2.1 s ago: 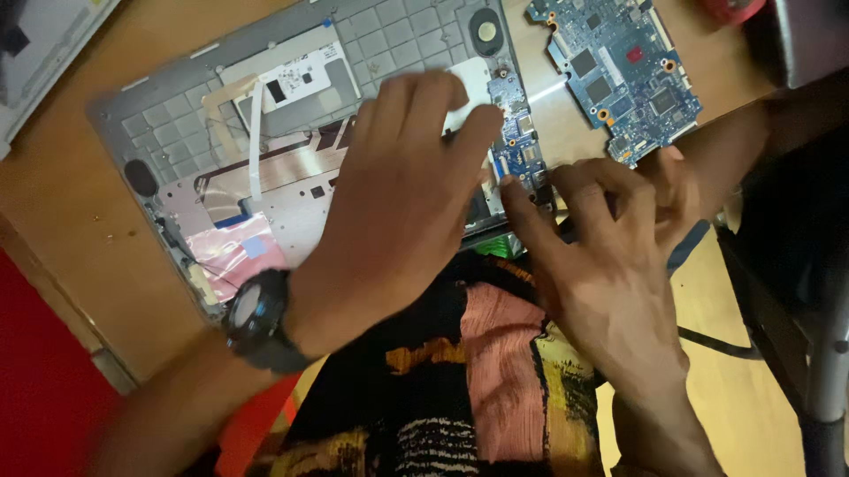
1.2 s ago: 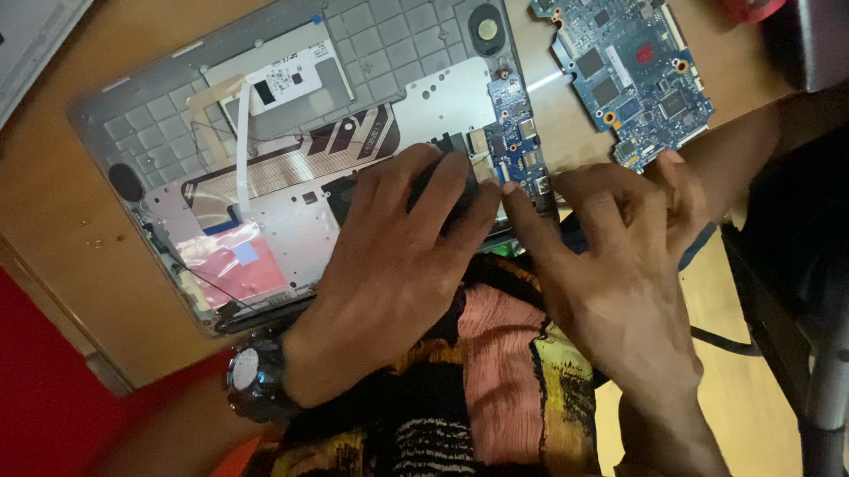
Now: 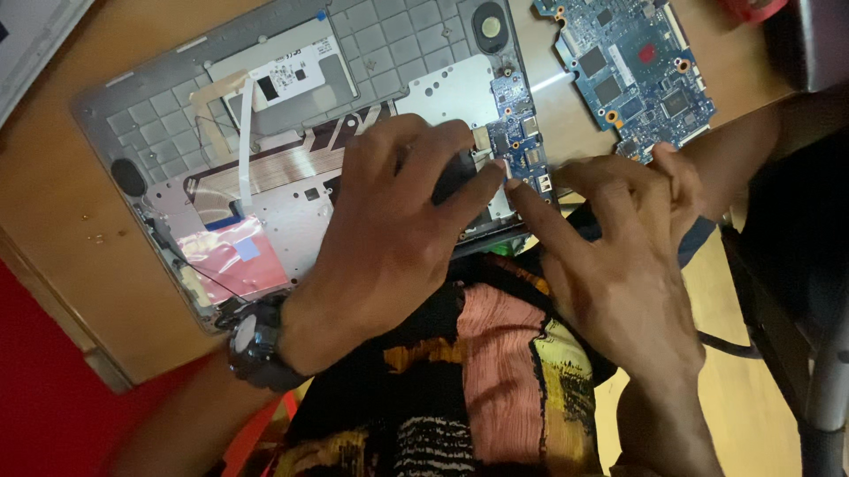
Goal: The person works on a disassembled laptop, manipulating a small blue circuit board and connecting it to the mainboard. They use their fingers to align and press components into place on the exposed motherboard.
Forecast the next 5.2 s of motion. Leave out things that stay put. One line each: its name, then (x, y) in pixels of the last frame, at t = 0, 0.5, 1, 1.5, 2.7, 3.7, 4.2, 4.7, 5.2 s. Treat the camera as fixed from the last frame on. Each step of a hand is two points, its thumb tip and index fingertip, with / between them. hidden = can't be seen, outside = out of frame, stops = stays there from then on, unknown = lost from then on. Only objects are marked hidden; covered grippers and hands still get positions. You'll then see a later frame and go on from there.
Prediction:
left hand: (450, 178)/(495, 161) (468, 196)/(490, 168) (474, 199)/(486, 168) (481, 191)/(490, 163) (476, 200)/(482, 161) (481, 185)/(479, 163) (497, 176)/(495, 171) (465, 155)/(477, 169) (458, 166)/(471, 172)
right hand: (572, 227)/(514, 186) (544, 208)/(511, 188) (562, 214)/(508, 189) (550, 198)/(545, 167) (522, 192)/(531, 162) (556, 175)/(549, 133) (577, 170)/(574, 125) (557, 178)/(544, 129) (537, 179)/(535, 141)

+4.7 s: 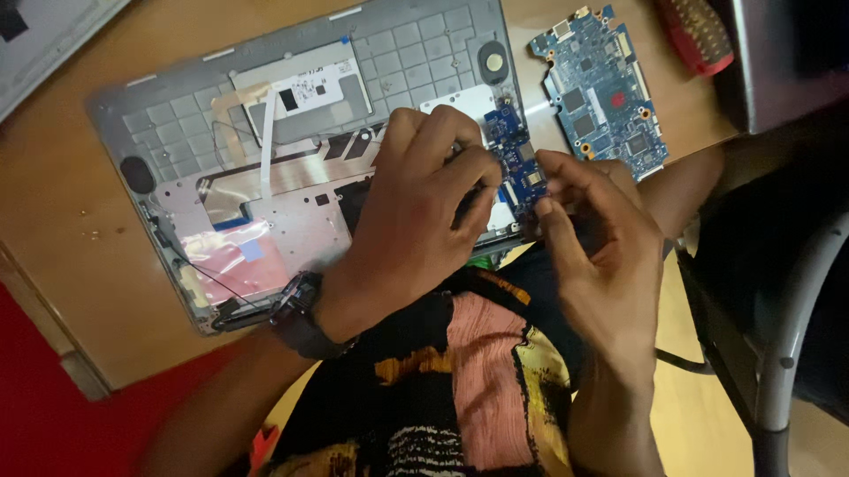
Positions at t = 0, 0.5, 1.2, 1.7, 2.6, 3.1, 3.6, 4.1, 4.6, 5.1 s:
left hand: (475, 176)/(488, 189) (466, 184)/(482, 190) (465, 175)/(474, 193) (458, 178)/(464, 197) (459, 168)/(461, 202) (462, 169)/(466, 199) (441, 182)/(442, 208) (468, 188)/(451, 192) (464, 185)/(447, 197) (466, 182)/(443, 200)
right hand: (552, 200)/(542, 158) (533, 199)/(533, 167) (532, 199)/(531, 172) (528, 196)/(525, 172) (526, 197)/(523, 170) (533, 198)/(532, 172) (528, 197)/(526, 179) (527, 200)/(527, 180) stops

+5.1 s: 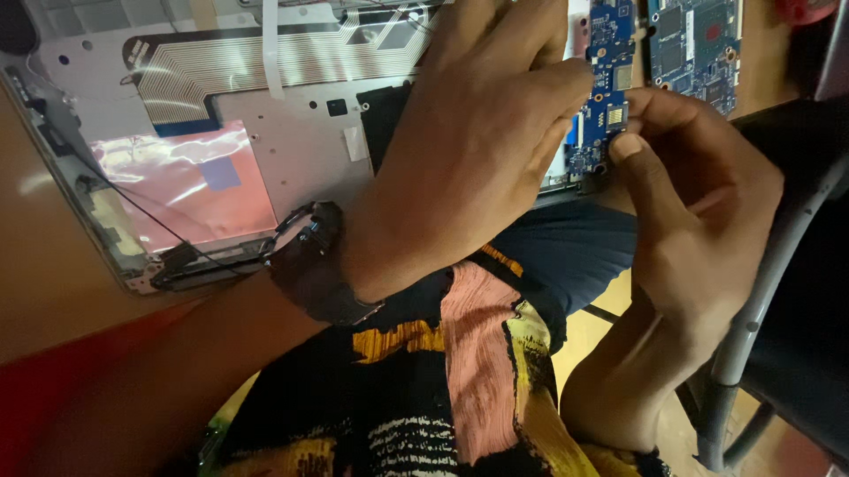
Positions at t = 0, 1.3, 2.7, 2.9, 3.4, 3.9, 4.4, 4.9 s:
small blue circuit board: (608, 85) (606, 83) (612, 75) (628, 65) (645, 69) (642, 73) (651, 75) (638, 78)
left hand: (570, 86)/(542, 107) (588, 100)/(560, 90) (552, 92)/(592, 62) (554, 84)/(613, 41) (611, 80)/outside (602, 135)/outside (607, 129)/outside (605, 148)/outside
right hand: (618, 137)/(622, 103) (610, 127)/(617, 103) (640, 124)/(650, 89) (659, 145)/(669, 107) (649, 172)/(650, 136) (667, 167)/(667, 126) (655, 181)/(662, 144) (634, 186)/(640, 156)

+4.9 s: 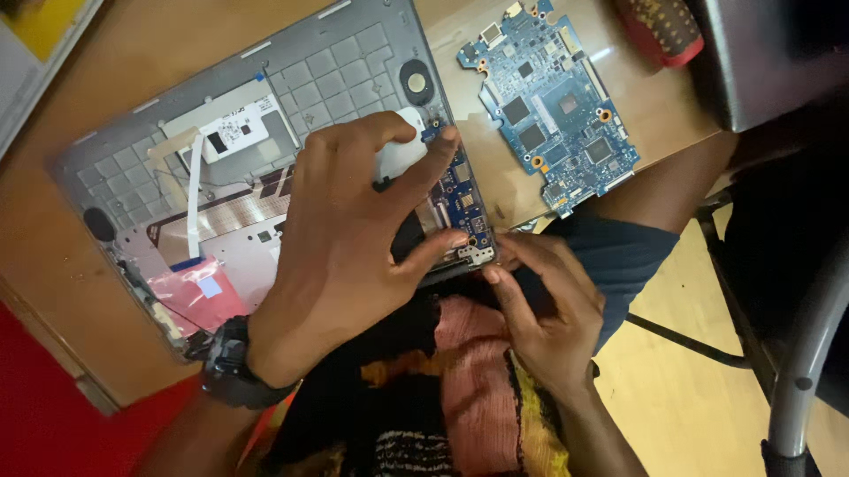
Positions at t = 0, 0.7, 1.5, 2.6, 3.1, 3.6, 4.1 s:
left hand: (463, 238)/(451, 134) (441, 226)/(436, 146) (440, 222)/(421, 122) (450, 217)/(443, 154) (460, 244)/(444, 159) (472, 254)/(449, 158) (482, 242)/(461, 167)

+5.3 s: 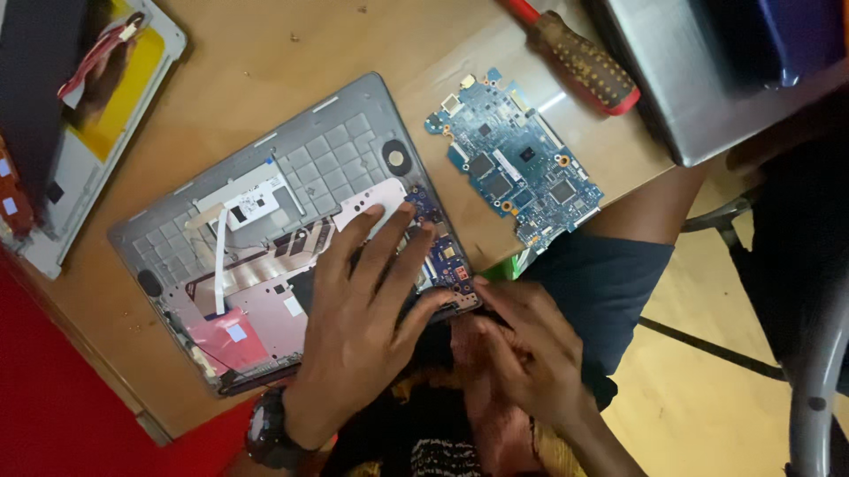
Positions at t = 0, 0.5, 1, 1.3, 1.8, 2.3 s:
left hand: (453, 293)/(433, 232) (439, 295)/(421, 239) (396, 287)/(417, 234) (332, 297)/(367, 257) (390, 320)/(414, 289) (410, 327)/(417, 288)
right hand: (479, 326)/(483, 284) (468, 315)/(472, 287) (493, 272)/(473, 247) (489, 271)/(469, 259) (468, 281)/(460, 266) (538, 301)/(531, 304)

